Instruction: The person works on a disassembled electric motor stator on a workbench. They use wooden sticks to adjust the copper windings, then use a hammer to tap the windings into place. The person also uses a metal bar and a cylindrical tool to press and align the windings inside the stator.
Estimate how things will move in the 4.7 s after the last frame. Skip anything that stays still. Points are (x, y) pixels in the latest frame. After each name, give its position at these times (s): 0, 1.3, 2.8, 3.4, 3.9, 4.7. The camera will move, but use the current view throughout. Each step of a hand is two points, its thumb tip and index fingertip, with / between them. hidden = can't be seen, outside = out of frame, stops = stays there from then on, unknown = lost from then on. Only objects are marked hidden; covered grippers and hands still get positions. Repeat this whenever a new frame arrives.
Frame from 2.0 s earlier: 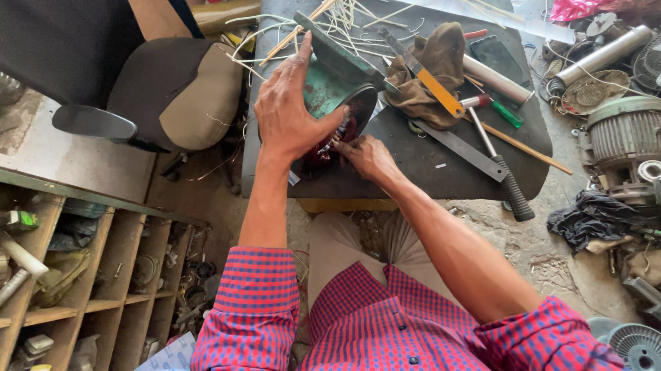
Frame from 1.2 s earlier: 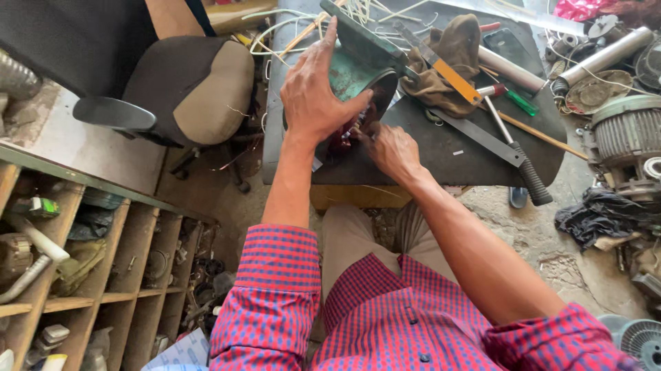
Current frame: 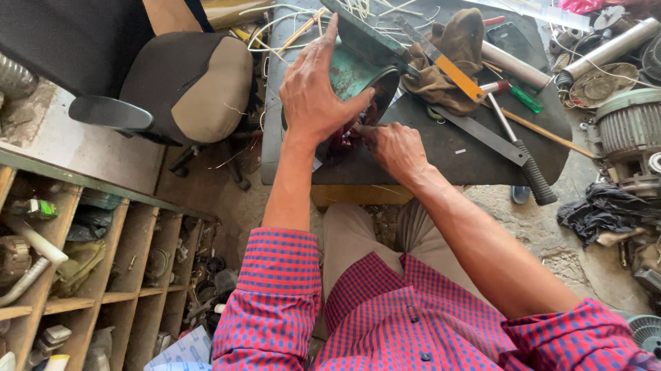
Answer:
green motor stator with copper windings: (351, 82) (345, 83) (358, 83) (364, 82) (363, 95) (361, 88)
thin wooden stick: hidden (358, 135) (409, 126) stops
red-tipped mallet with black grip: (517, 144) (517, 144) (517, 144) (517, 144) (517, 144) (551, 136)
left hand: (371, 91)/(330, 14) (364, 93)/(322, 12) (381, 86)/(336, 8) (392, 73)/(334, 16) stops
right hand: (368, 138)/(355, 125) (361, 137)/(367, 148) (426, 131)/(427, 128) (500, 77)/(500, 72) (500, 116)/(503, 101) (522, 157)/(532, 127)

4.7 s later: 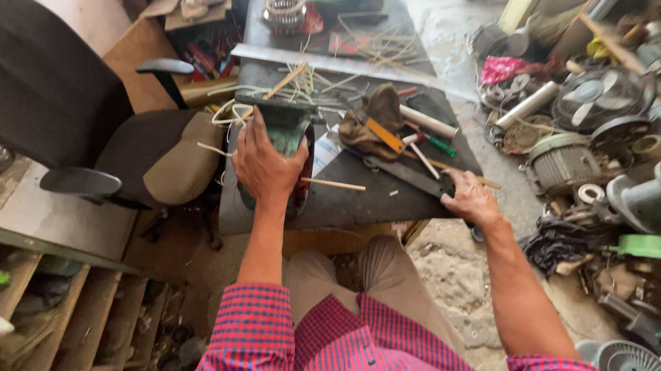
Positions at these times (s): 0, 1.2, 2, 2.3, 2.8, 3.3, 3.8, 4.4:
red-tipped mallet with black grip: (438, 177) (404, 223) (401, 214) (403, 214) (396, 215) (389, 217) (391, 218) (398, 213)
right hand: (443, 198)/(447, 172) (390, 237)/(397, 218) (389, 227)/(393, 206) (390, 227)/(397, 205) (386, 226)/(390, 204) (379, 228)/(383, 206) stops

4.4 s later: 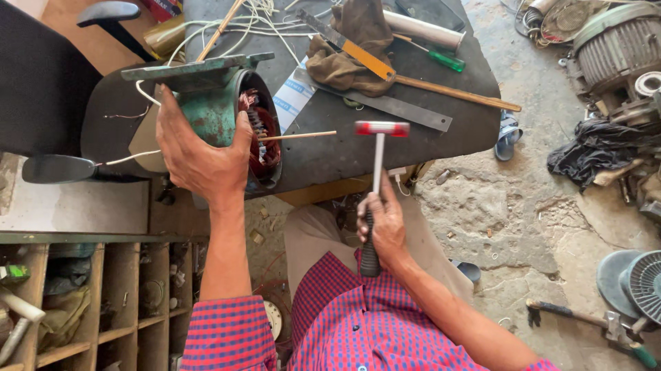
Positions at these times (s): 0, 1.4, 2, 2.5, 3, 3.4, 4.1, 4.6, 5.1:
green motor stator with copper windings: (221, 124) (236, 111) (236, 112) stops
red-tipped mallet with black grip: (375, 196) (387, 183) (387, 181) (381, 184) (379, 185) (405, 151) (374, 110) stops
left hand: (245, 115)/(164, 91) (244, 121)/(175, 87) (245, 120)/(174, 88) (244, 122)/(170, 90) (244, 121)/(173, 92) (241, 122)/(169, 89) (252, 115)/(173, 83) (253, 110)/(176, 81) (255, 108)/(178, 79)
right hand: (366, 198)/(373, 170) (367, 194)/(376, 165) (364, 195)/(374, 166) (360, 194)/(366, 166) (355, 198)/(362, 170) (380, 170)/(390, 130) (291, 142)/(266, 137) (291, 146)/(260, 141) (285, 147)/(282, 135)

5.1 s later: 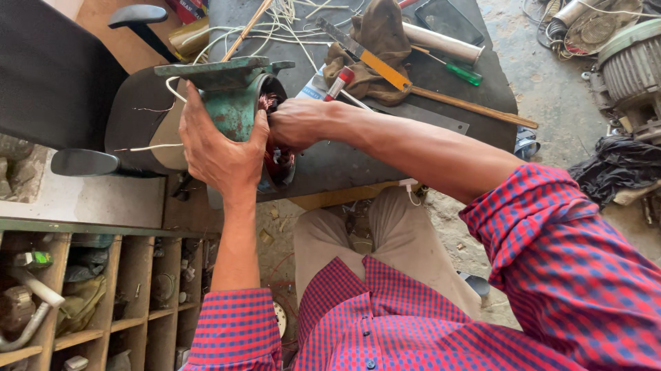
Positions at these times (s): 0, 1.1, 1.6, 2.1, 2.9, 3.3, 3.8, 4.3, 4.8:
green motor stator with copper windings: (240, 120) (242, 120) (249, 104) (252, 90) (259, 100) (254, 100) (253, 106) stops
thin wooden stick: hidden (293, 129) (338, 146) (339, 144) (338, 148) stops
left hand: (262, 112)/(187, 82) (263, 113)/(186, 83) (267, 81)/(198, 45) (266, 96)/(214, 45) (257, 103)/(207, 39) (250, 115)/(175, 75) (245, 131)/(166, 77) (243, 154)/(176, 137) (247, 157)/(177, 138)
right hand: (292, 150)/(290, 138) (308, 139)/(312, 139) (342, 151)/(343, 143) (341, 151)/(341, 143) (342, 154)/(339, 141) (342, 154)/(338, 142) (341, 154)/(338, 142) (341, 155)/(338, 144) (344, 153)/(331, 131)

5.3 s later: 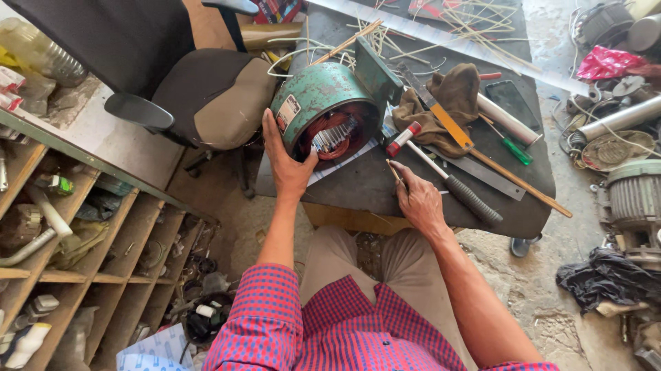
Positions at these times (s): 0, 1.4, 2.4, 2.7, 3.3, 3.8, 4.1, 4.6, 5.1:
thin wooden stick: (399, 179) (437, 143) (486, 154) stops
red-tipped mallet with black grip: (445, 176) (445, 176) (445, 176) (456, 175) (500, 165) (610, 256) (601, 252) (529, 235) (493, 237)
flat metal bar: (474, 168) (474, 168) (474, 168) (474, 168) (474, 168) (467, 168) (451, 189) (379, 273) (350, 236)
left hand: (315, 149)/(267, 111) (314, 149)/(268, 110) (457, 201)/(423, 172) (447, 187)/(412, 171) (453, 177)/(450, 163) (466, 170)/(441, 166) (457, 193)/(447, 181) (386, 264)/(378, 244) (375, 225)/(362, 207)
right hand: (398, 181)/(393, 161) (446, 152)/(438, 144) (507, 147)/(508, 139) (478, 202)/(483, 180) (525, 201)/(512, 177) (621, 299)/(615, 277) (615, 296)/(608, 273) (554, 274)/(541, 254) (522, 271)/(509, 250)

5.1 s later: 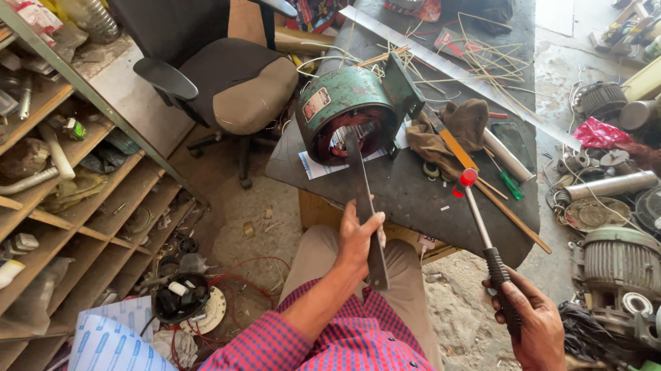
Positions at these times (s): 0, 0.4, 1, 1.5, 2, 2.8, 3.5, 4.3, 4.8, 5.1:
red-tipped mallet with black grip: (489, 247) (479, 242) (471, 235) (446, 228) (442, 189) (439, 193) (439, 193) (439, 193) (439, 193) hidden
flat metal bar: (366, 211) (367, 196) (373, 191) (368, 184) (379, 180) (378, 180) (374, 183) (372, 186) stops
silver metal cylinder: (506, 156) (506, 156) (506, 156) (506, 156) (506, 156) (505, 143) (546, 163) (390, 158) (384, 153) (382, 158)
left hand: (383, 216)/(371, 198) (381, 196)/(385, 189) (379, 186)/(382, 188) (381, 177)/(378, 175) (388, 180)/(388, 175) (386, 180)/(386, 176) (386, 182)/(387, 180) stops
right hand: (509, 285)/(498, 266) (501, 279)/(491, 261) (480, 273)/(474, 255) (450, 251)/(455, 243) (459, 193)/(468, 180) (496, 153)/(508, 124) (542, 174)/(563, 153) (404, 179)/(394, 147) (405, 176)/(391, 144) (394, 177)/(378, 146)

